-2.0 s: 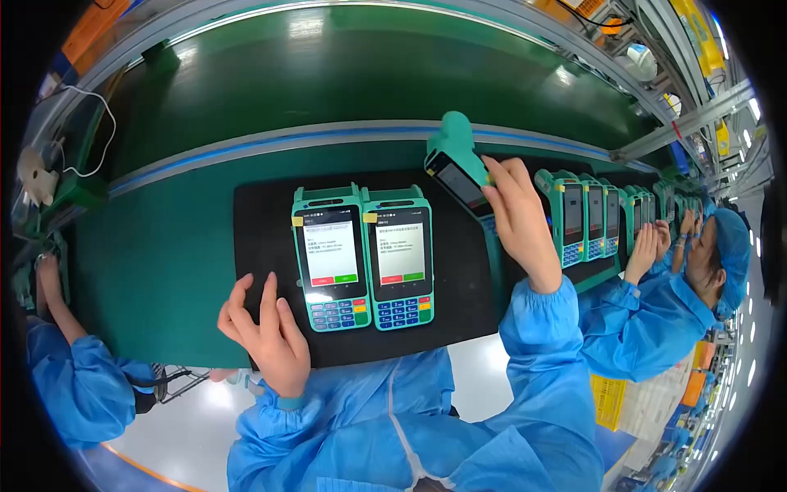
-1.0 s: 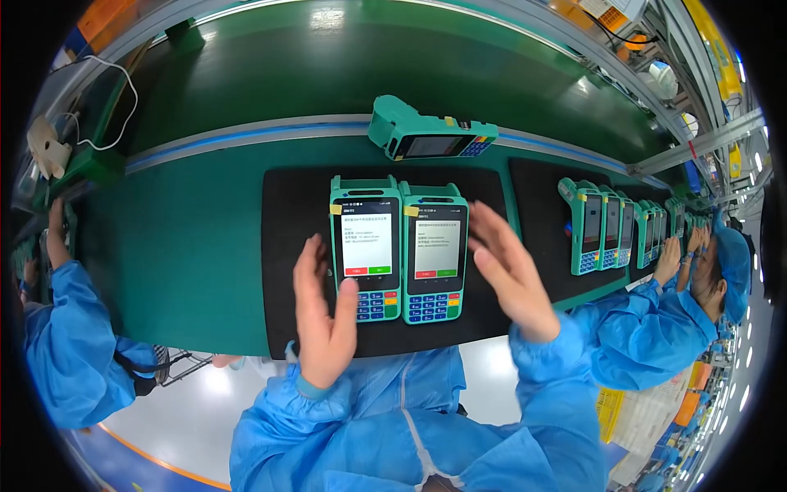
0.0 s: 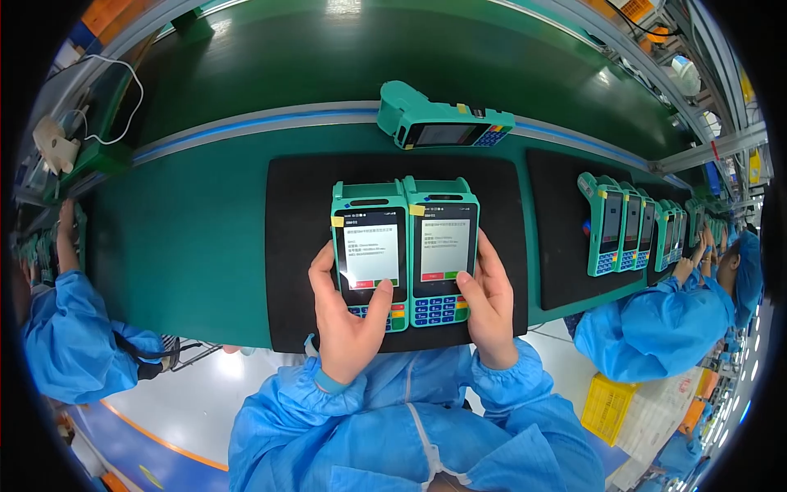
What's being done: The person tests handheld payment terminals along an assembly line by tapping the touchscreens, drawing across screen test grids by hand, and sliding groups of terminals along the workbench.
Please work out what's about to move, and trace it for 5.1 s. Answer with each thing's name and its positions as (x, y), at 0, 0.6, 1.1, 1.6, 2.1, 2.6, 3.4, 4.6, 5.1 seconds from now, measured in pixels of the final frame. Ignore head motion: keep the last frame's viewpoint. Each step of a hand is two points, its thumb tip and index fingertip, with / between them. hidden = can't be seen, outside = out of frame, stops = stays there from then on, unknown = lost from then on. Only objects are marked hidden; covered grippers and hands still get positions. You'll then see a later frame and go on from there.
left hand: (382, 286)/(338, 242) (393, 259)/(400, 229) (337, 249)/(341, 223) (336, 317)/(350, 293) (371, 316)/(386, 293) (385, 258)/(394, 231) (369, 255)/(377, 227) (359, 269)/(362, 246) (351, 318)/(357, 296)
right hand: (460, 275)/(470, 228) (442, 246)/(426, 217) (483, 239)/(470, 213) (474, 301)/(458, 279) (449, 298)/(428, 282) (441, 241)/(420, 213) (447, 247)/(430, 223) (468, 249)/(448, 227) (465, 302)/(448, 282)

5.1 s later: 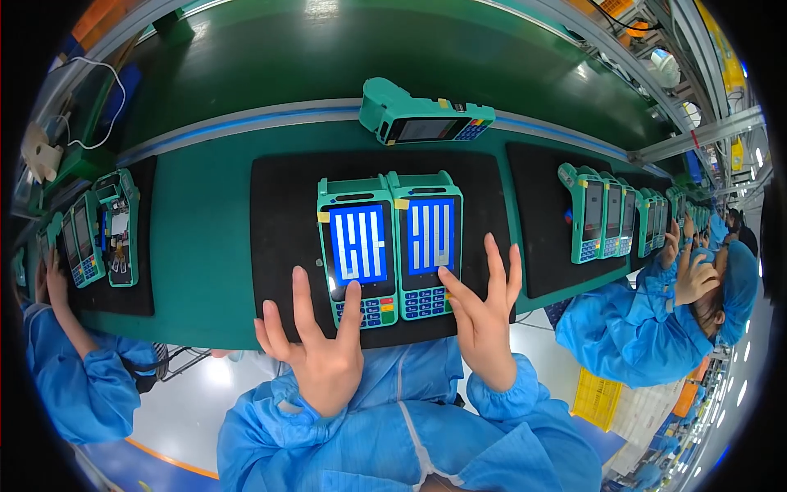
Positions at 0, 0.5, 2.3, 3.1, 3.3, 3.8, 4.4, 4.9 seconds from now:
green payment terminal: (427, 119) (427, 119) (427, 119) (427, 119) (427, 119) (424, 120) (495, 163) (490, 237)
left hand: (341, 317)/(347, 294) (374, 280)/(382, 255) (268, 273)/(247, 258) (266, 272)/(247, 257) unknown
right hand: (452, 296)/(436, 277) (415, 271)/(398, 249) (501, 249)/(504, 224) (501, 249)/(504, 223) (502, 249)/(505, 223) (457, 139)/(452, 101) (522, 165)/(513, 149) (529, 233)/(506, 221)

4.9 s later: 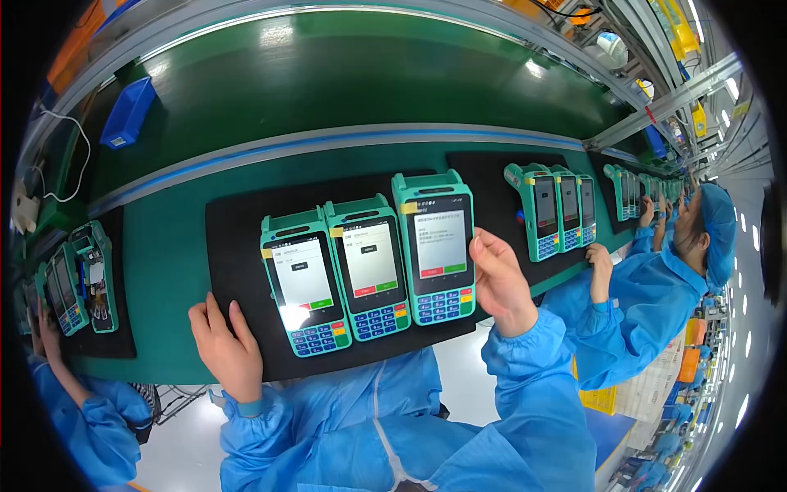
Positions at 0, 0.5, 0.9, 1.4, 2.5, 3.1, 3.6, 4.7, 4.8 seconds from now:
green payment terminal: (439, 248) (450, 270) (426, 262) (422, 263) (428, 267) stops
left hand: (229, 306)/(211, 293) (227, 307)/(210, 294) (231, 307)/(214, 295) (237, 309)/(210, 293) (236, 306)/(208, 293) (226, 312)/(196, 298) stops
right hand: (477, 239)/(454, 230) (483, 274)/(475, 249) (450, 263)/(443, 231) (445, 276)/(444, 229) (459, 283)/(444, 268) (425, 305)/(401, 294) (452, 272)/(430, 259) (455, 240)/(435, 228) (458, 241)/(438, 228)

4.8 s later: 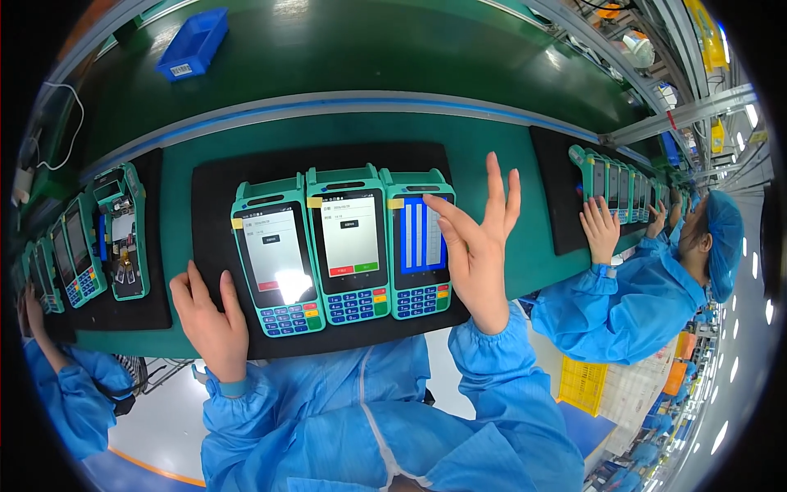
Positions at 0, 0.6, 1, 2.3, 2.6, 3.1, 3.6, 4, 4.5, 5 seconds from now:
green payment terminal: (45, 276) (45, 276) (45, 276) (45, 276) (45, 276) (55, 265) (65, 263) (65, 263) (65, 263) (77, 274)
green payment terminal: (79, 251) (79, 251) (79, 251) (79, 251) (79, 251) (88, 245) (94, 244) (94, 244) (94, 244) (115, 261)
open green terminal with blue battery: (123, 231) (123, 231) (123, 231) (123, 231) (123, 231) (132, 230) (174, 217) stops
black foam mat: (100, 248) (100, 248) (100, 248) (100, 248) (100, 261) (117, 254) (140, 245) stops
right hand: (447, 220)/(428, 205) (452, 265)/(434, 248) (442, 259)/(427, 240) (332, 314)/(312, 282) (335, 311)/(317, 279) (194, 288)/(186, 246) (137, 284)/(121, 263) (133, 272)/(116, 255) (120, 275)/(113, 222) (134, 309)/(126, 254)

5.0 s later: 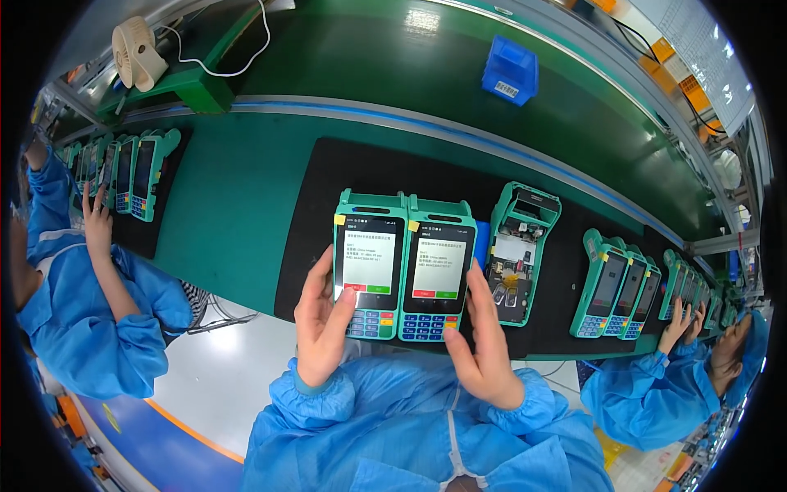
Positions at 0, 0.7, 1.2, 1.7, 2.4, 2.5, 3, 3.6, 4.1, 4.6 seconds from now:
left hand: (353, 291)/(335, 245) (381, 292)/(341, 238) (381, 289)/(342, 240) (357, 270)/(330, 230) (352, 248)/(357, 229) (342, 250)/(347, 230) (337, 318)/(343, 296) (373, 312)/(382, 292) (386, 254)/(390, 231) (379, 273)/(380, 250)
right hand: (447, 331)/(470, 271) (468, 321)/(458, 299) (462, 319)/(454, 298) (459, 288)/(449, 263) (470, 258)/(462, 236) (473, 259)/(463, 237) (464, 324)/(455, 301) (429, 318)/(416, 298) (431, 256)/(415, 234) (445, 265)/(428, 245)

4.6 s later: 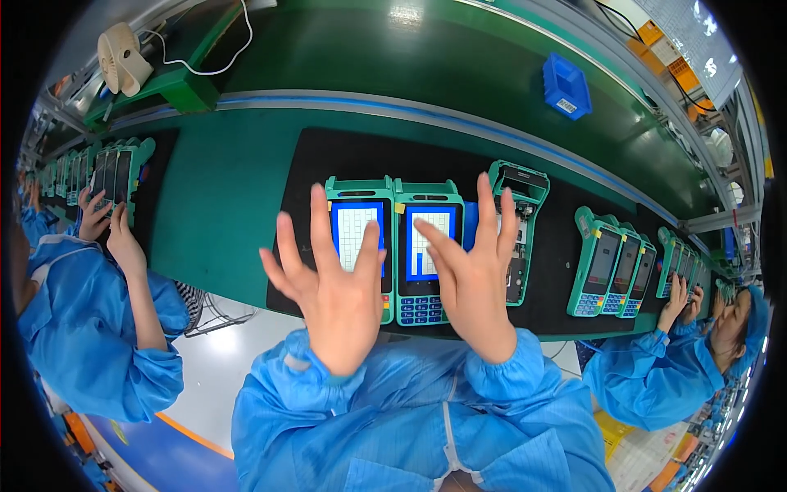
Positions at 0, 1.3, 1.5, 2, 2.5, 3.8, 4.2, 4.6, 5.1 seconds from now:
left hand: (371, 262)/(371, 238) (361, 279)/(359, 257) (351, 238)/(353, 219) (346, 303)/(348, 283) (346, 275)/(348, 253) (306, 239)/(279, 235) (252, 204)/(236, 196) (248, 212)/(229, 206) (245, 210)/(234, 203)
right hand: (440, 250)/(421, 230) (457, 270)/(443, 252) (459, 248)/(448, 229) (465, 291)/(454, 270) (467, 272)/(452, 250) (532, 319)/(543, 284) (501, 310)/(510, 282) (480, 307)/(492, 277) (484, 319)/(494, 290)

